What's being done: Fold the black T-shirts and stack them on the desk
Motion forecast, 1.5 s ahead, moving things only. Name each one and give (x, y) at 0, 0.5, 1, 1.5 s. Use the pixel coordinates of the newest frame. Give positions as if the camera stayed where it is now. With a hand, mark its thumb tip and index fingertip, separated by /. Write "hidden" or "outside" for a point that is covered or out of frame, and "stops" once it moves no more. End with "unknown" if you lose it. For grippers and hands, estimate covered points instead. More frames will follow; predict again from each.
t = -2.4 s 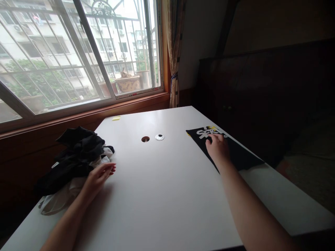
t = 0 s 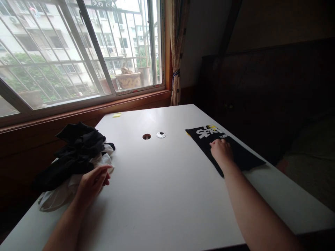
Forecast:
black T-shirt with white and yellow print: (224, 149) (190, 159) (181, 179) (170, 149)
left hand: (107, 172)/(111, 169) (113, 174)/(119, 171) (153, 166)/(148, 157) (145, 126)/(145, 123)
right hand: (212, 143)/(213, 145) (183, 145)/(185, 148) (187, 140)/(185, 144) (208, 130)/(205, 134)

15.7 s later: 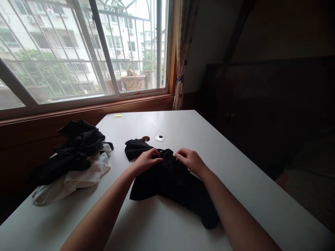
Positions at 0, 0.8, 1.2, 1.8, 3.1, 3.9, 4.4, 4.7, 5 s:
black T-shirt with white and yellow print: (167, 178) (147, 180) (152, 184) (149, 182) (156, 181) (164, 180) (121, 163) (97, 154) (81, 148)
right hand: (176, 158)/(176, 160) (204, 141)/(205, 145) (172, 168)/(169, 156) (184, 152)/(183, 152) (196, 146)/(195, 145) (177, 153)/(173, 152) (179, 150)/(173, 155) (168, 162)/(165, 165) (168, 163)/(165, 166)

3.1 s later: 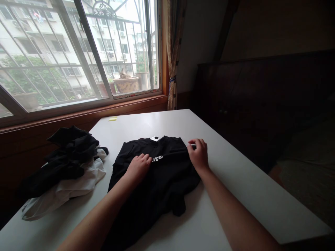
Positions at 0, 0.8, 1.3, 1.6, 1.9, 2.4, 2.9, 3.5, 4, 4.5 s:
black T-shirt with white and yellow print: (152, 183) (157, 182) (112, 168) (88, 160) (72, 155) (66, 160) stops
left hand: (148, 164)/(150, 165) (166, 172)/(159, 152) unknown
right hand: (190, 145)/(189, 144) (171, 154)/(167, 153) (172, 151)/(167, 156) (162, 163)/(160, 167) (163, 164)/(161, 167) (163, 165)/(161, 168) (163, 166)/(161, 169) (163, 166)/(161, 169) (159, 175)/(154, 162) (158, 188)/(151, 167)

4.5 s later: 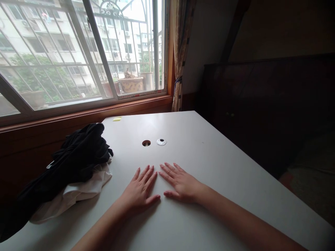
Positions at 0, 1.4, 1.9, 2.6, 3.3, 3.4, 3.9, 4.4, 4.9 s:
right hand: (166, 196)/(158, 172) (165, 194)/(159, 170) (169, 179)/(164, 176) (174, 170)/(173, 174) (172, 169)/(173, 171) (172, 169)/(173, 171) (167, 192)/(159, 171) unknown

